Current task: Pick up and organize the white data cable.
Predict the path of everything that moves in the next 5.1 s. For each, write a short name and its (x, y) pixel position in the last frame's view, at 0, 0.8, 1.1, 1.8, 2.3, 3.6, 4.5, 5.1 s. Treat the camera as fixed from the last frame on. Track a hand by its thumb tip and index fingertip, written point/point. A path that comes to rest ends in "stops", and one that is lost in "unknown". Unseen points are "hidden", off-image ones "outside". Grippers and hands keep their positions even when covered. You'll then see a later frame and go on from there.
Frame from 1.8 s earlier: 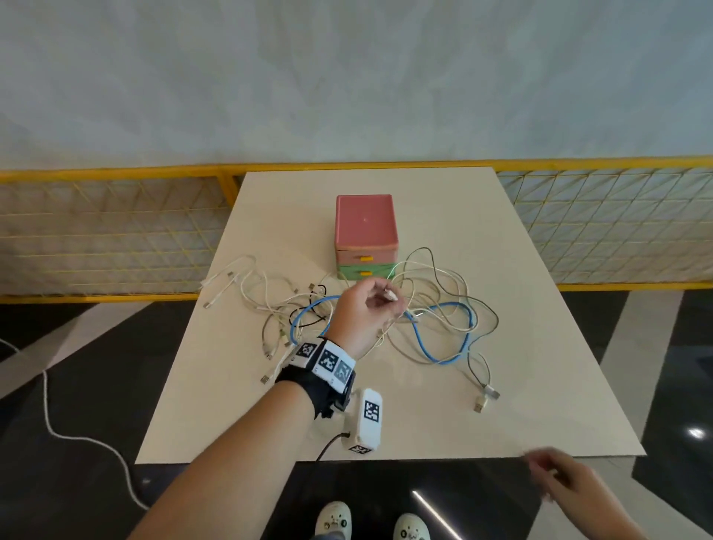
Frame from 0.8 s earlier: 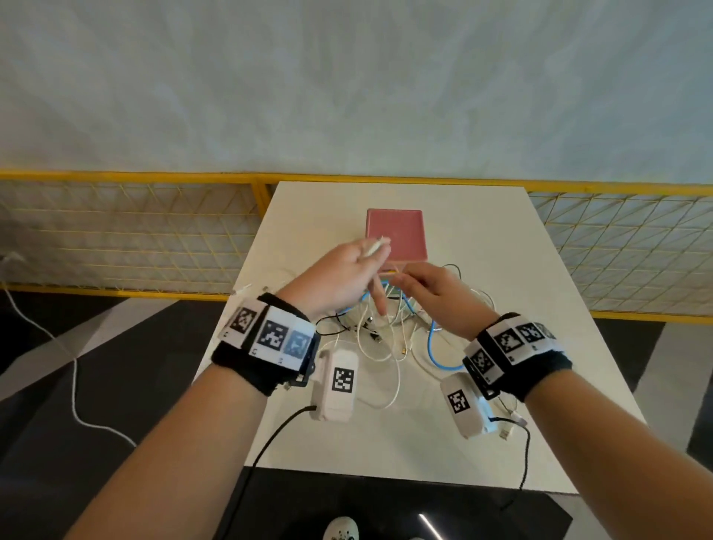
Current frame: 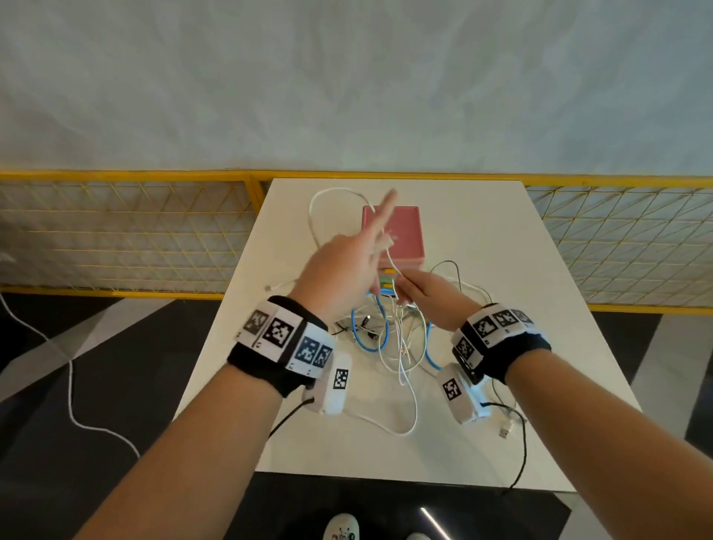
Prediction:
bunch of white data cables: (390, 258) (386, 267) (398, 244) (385, 259) (402, 226) (338, 325) (283, 362) (338, 317)
left hand: (380, 243)/(392, 188) (389, 252)/(393, 238) (384, 218)/(380, 223) (362, 229)/(371, 175) (375, 230)/(375, 232) (329, 198)/(356, 272) (299, 285)/(312, 317) (316, 274)/(336, 285)
right hand: (397, 278)/(401, 298) (392, 270)/(387, 282) (402, 275)/(399, 287) (403, 261)/(389, 265) (403, 261)/(401, 262) (352, 353)/(344, 367) (351, 369)/(356, 352) (350, 362)/(348, 359)

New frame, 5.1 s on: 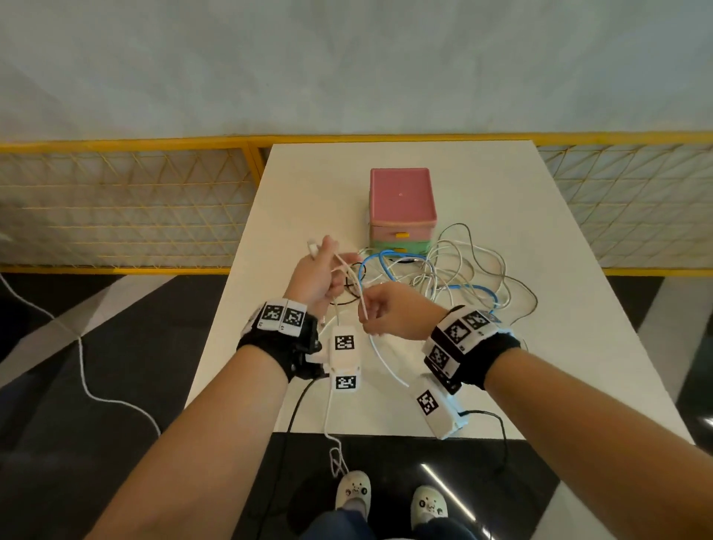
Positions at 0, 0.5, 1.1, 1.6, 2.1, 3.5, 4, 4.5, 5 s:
bunch of white data cables: (354, 281) (386, 251) (392, 226) (347, 230) (403, 180) (399, 175) (398, 214) (395, 273) (404, 258)
left hand: (330, 238)/(351, 249) (392, 247)/(397, 274) (386, 200)/(406, 215) (340, 128)/(359, 154) (387, 160)/(394, 197) (380, 135)/(379, 166) (396, 142)/(408, 193) (430, 180)/(482, 211) (431, 191)/(469, 227)
right hand: (367, 326)/(366, 322) (385, 228)/(374, 245) (406, 231)/(388, 240) (426, 268)/(429, 290) (464, 226)/(464, 255) (438, 218)/(434, 239) (472, 177)/(448, 170) (434, 277)/(428, 279) (401, 246)/(393, 271)

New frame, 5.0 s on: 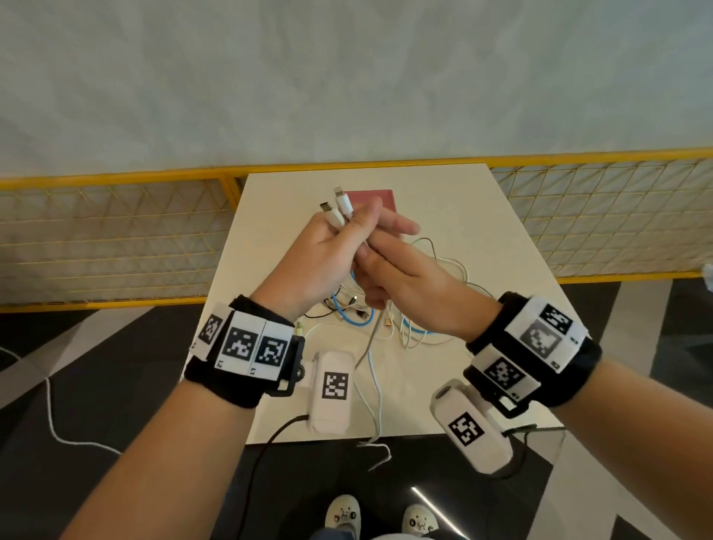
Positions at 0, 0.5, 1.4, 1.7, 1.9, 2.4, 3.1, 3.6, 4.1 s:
bunch of white data cables: (359, 256) (351, 252) (266, 319) (263, 325) (269, 329) (309, 287) (268, 235) (343, 221) (343, 205)
left hand: (375, 200)/(411, 229) (373, 201)/(395, 228) (280, 249)/(263, 283) (276, 255)/(262, 286) (281, 261)/(282, 298) (296, 245)/(317, 249) (263, 138)/(249, 185) (375, 242)/(369, 216) (359, 191)/(383, 200)
right hand: (356, 246)/(350, 268) (354, 239)/(340, 251) (334, 340)/(321, 327) (335, 341)/(328, 328) (332, 332)/(330, 331) (331, 292)/(332, 294) (393, 264)/(398, 282) (381, 206)/(389, 231) (378, 221)/(382, 242)

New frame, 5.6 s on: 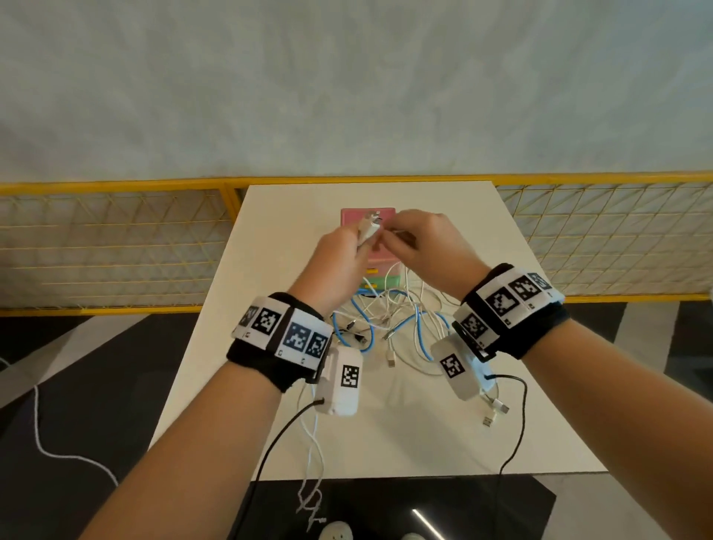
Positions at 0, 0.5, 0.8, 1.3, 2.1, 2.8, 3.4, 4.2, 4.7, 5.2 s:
bunch of white data cables: (369, 232) (303, 197) (368, 231) (291, 149) (365, 200) (368, 279) (369, 281) (382, 319) (380, 326) (290, 294)
left hand: (378, 226)/(376, 244) (286, 169)/(301, 167) (359, 230)/(369, 228) (278, 138)/(293, 163) (375, 201)/(383, 217) (401, 300)/(382, 303) (418, 214)/(446, 226) (389, 223)/(396, 260) (388, 215)/(411, 265) (307, 179)/(277, 232)
right hand: (382, 232)/(381, 246) (403, 262)/(401, 281) (381, 225)/(368, 231) (400, 261)/(397, 277) (387, 188)/(385, 185) (400, 268)/(424, 290) (364, 277)/(360, 301) (362, 283)/(357, 308) (364, 269)/(339, 273) (408, 386)/(391, 363)

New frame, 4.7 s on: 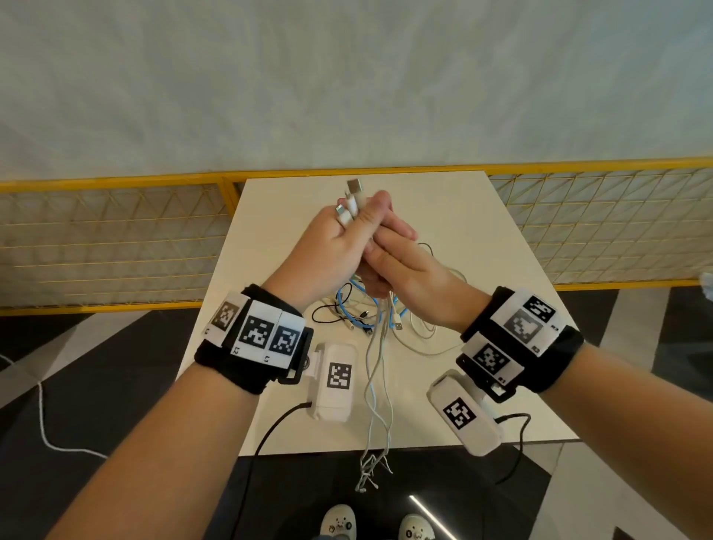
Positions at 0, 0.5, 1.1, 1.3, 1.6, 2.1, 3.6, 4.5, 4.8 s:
bunch of white data cables: (377, 295) (293, 267) (314, 309) (326, 300) (334, 294) (354, 273) (316, 236) (323, 181) (287, 181)
left hand: (382, 191)/(404, 238) (307, 159)/(280, 209) (338, 224)/(346, 263) (330, 213)/(342, 255) (357, 217)/(374, 228) (367, 199)/(374, 220) (323, 136)/(330, 167) (343, 147)/(346, 174) (296, 138)/(304, 169)
right hand: (361, 244)/(338, 247) (405, 362)/(388, 342) (389, 294)/(379, 292) (380, 266)/(376, 269) (380, 238)/(383, 223) (371, 274)/(366, 281) (393, 246)/(393, 265) (395, 229)/(398, 243) (398, 224)/(398, 236)

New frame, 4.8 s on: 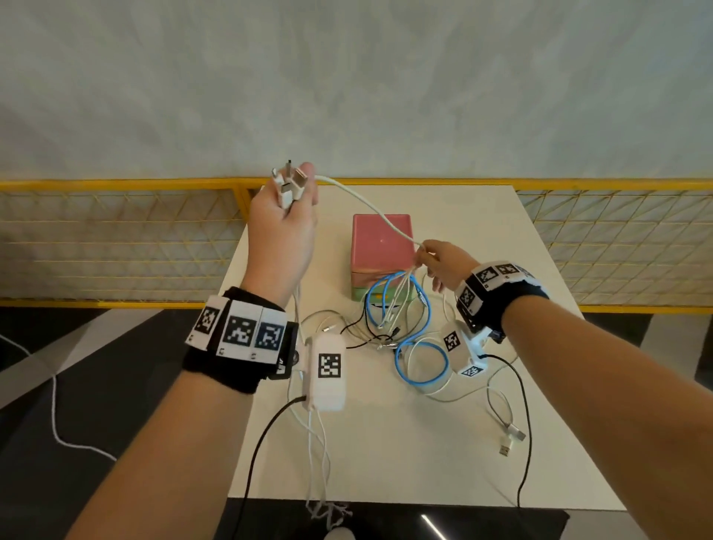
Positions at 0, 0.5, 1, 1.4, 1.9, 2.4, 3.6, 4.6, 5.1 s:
bunch of white data cables: (296, 206) (375, 223) (354, 205) (334, 326) (385, 337) (384, 325) (333, 342) (317, 369) (284, 361)
left hand: (306, 166)/(313, 201) (377, 228)/(381, 191) (373, 201)/(373, 195) (391, 218)/(367, 281) (454, 269)/(432, 315) (389, 243)/(426, 252) (292, 151)/(296, 241) (341, 244)/(338, 312) (284, 223)/(277, 285)
right hand: (417, 252)/(416, 265) (394, 214)/(409, 237) (421, 251)/(421, 258) (396, 384)/(435, 398) (378, 328)/(372, 357) (370, 323)/(368, 359) (369, 379)/(370, 389) (294, 365)/(287, 357) (343, 442)/(341, 416)

